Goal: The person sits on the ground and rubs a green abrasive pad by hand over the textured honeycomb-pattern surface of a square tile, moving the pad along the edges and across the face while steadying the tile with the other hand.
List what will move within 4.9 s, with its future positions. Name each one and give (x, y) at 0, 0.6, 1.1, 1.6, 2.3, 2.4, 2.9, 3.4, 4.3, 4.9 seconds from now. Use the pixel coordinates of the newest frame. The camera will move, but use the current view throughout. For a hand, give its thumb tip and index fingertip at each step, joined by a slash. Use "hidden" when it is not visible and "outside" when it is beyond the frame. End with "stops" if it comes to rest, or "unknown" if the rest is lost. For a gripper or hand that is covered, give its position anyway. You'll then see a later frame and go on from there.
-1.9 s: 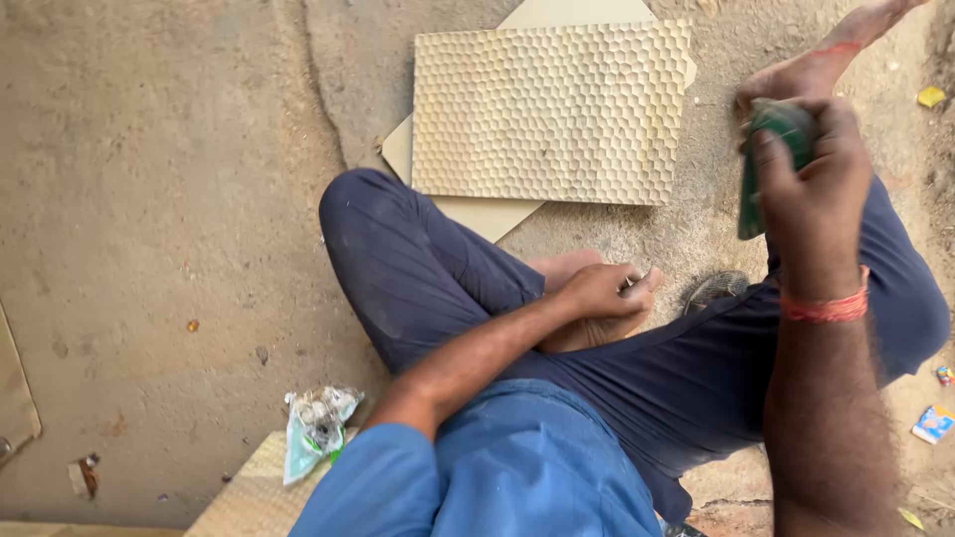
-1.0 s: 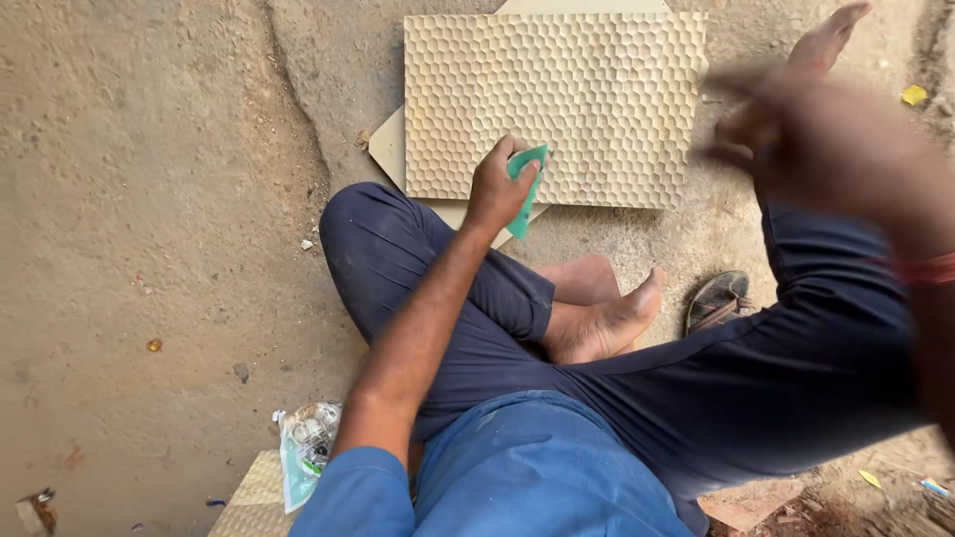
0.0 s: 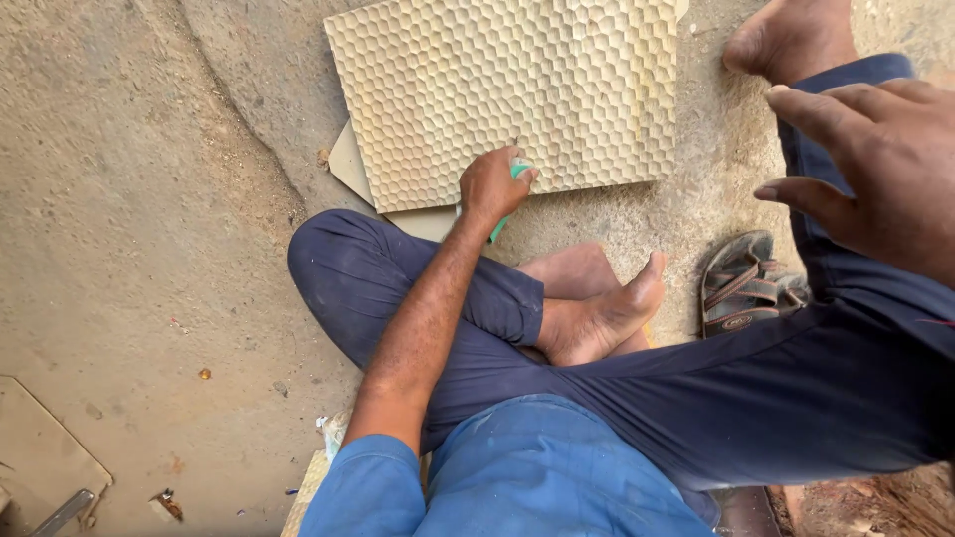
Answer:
green abrasive pad: (510, 188) (505, 179) (495, 179) (491, 181) (483, 184) (488, 189) (482, 189) (479, 191) (484, 186) (479, 183)
left hand: (536, 173)/(521, 165) (536, 174)/(523, 166) (531, 178)/(517, 163) (525, 182)/(513, 174) (520, 178)/(503, 167) (521, 180)/(507, 169) (518, 187)/(503, 173) (517, 184)/(502, 176) (521, 184)/(507, 173) (518, 180)/(504, 158)
right hand: (767, 193)/(783, 89) (737, 209)/(748, 108) (744, 210)/(754, 109) (747, 213)/(761, 112) (753, 221)/(767, 115) (754, 216)/(771, 108) (753, 222)/(765, 115) (763, 222)/(782, 109) (755, 217)/(771, 110) (759, 211)/(777, 104)

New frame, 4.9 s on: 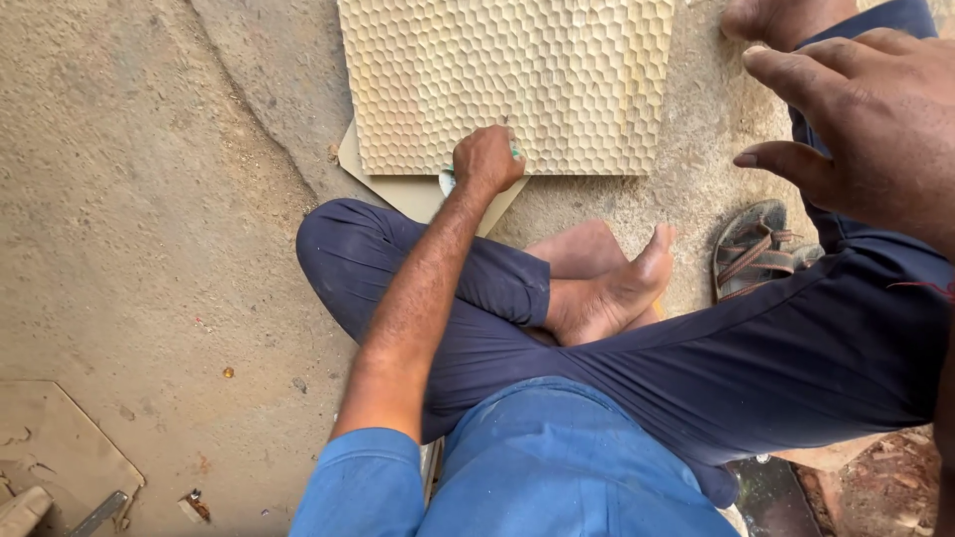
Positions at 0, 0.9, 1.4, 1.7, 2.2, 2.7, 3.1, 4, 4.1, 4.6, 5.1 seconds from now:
green abrasive pad: (482, 166) (484, 170) (486, 169) (482, 181) (482, 179) (482, 177) (482, 177) (518, 193) (530, 199) (542, 200) (523, 168)
left hand: (521, 161)/(507, 140) (520, 169)/(506, 157) (524, 162)/(510, 148) (520, 175)/(500, 165) (519, 174)/(511, 152) (515, 175)/(506, 165) (520, 174)/(507, 159) (518, 155)/(511, 149) (521, 163)/(514, 146) (519, 164)/(512, 156) (520, 189)/(517, 159)
right hand: (748, 168)/(761, 55) (743, 172)/(755, 62) (757, 171)/(770, 56) (766, 172)/(780, 52) (754, 168)/(763, 50) (765, 169)/(775, 58) (769, 162)/(785, 55) (679, 216)/(680, 132) (599, 238)/(603, 164) (577, 173)/(587, 182) (547, 174)/(537, 168)

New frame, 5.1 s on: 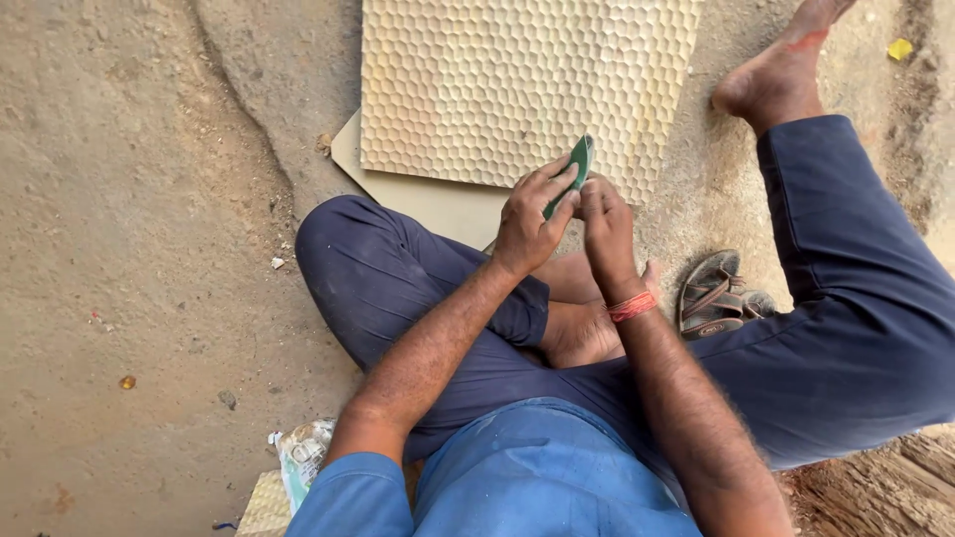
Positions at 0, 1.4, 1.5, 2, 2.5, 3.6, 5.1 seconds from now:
green abrasive pad: (570, 176) (577, 211) (585, 207) (562, 217) (555, 218) (561, 219) (563, 225)
cream honeycomb-pattern tile: (522, 79) (508, 90) (504, 90) (507, 105) (507, 115) (513, 111) (518, 122)
left hand: (572, 195)/(574, 166) (519, 201)/(487, 115) (512, 197)/(485, 102) (496, 203)/(481, 95) (490, 206)/(487, 102) (493, 206)/(492, 99) (491, 206)/(496, 108)
right hand: (588, 185)/(574, 178) (568, 174)/(577, 189) (582, 168)/(587, 187) (546, 181)/(563, 192) (538, 191)/(556, 196) (542, 193)/(558, 199) (549, 195)/(566, 196)

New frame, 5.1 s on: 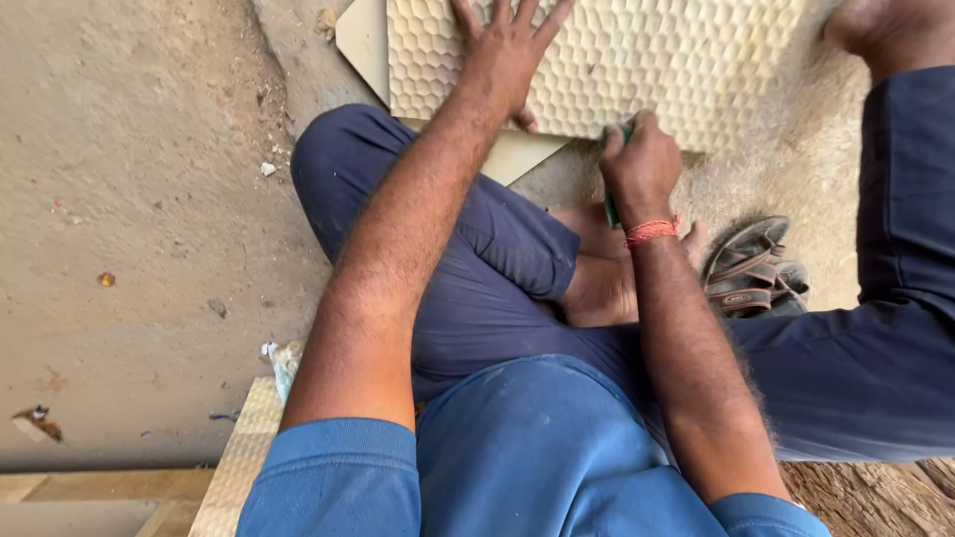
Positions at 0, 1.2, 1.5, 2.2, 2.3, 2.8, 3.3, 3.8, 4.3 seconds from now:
green abrasive pad: (618, 170) (629, 149) (627, 147) (627, 148) (624, 148) (620, 160) (615, 168) (620, 157) (625, 155)
left hand: (532, 131)/outside (535, 132)/outside (534, 127)/outside (575, 143)/outside (571, 132)/outside (567, 134)/outside (571, 137)/outside stops

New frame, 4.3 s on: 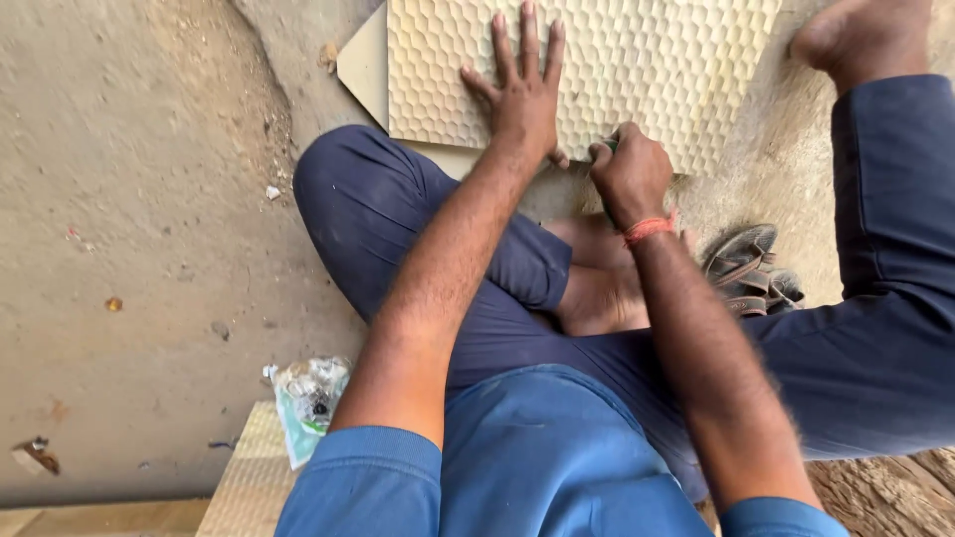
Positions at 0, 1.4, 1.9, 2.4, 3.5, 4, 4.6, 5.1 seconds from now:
green abrasive pad: (610, 173) (613, 167) (604, 171) (614, 171) (617, 159) (619, 162) (622, 147) (618, 153)
right hand: (593, 148)/(612, 151) (597, 135)/(613, 135) (592, 141)/(612, 143) (598, 136)/(619, 139) (600, 142)/(615, 138) (595, 149)/(615, 146) (602, 132)/(618, 130) (594, 134)/(613, 133)

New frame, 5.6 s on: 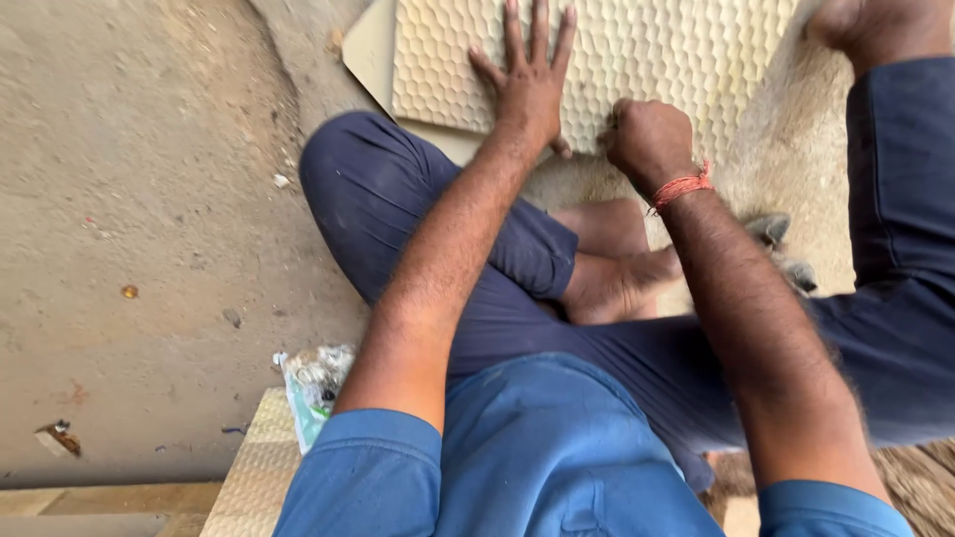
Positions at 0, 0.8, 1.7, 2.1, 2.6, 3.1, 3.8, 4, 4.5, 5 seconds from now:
green abrasive pad: (625, 149) (625, 147) (617, 148) (613, 144) (610, 146) (609, 152) (612, 136) (610, 131) stops
right hand: (601, 138)/(620, 133) (599, 119)/(621, 120) (593, 121)/(614, 122) (591, 114)/(613, 115) (588, 112)/(612, 116) (588, 119)/(606, 129) (587, 105)/(610, 107) (588, 97)/(614, 99) (588, 94)/(615, 96) (587, 100)/(614, 104)

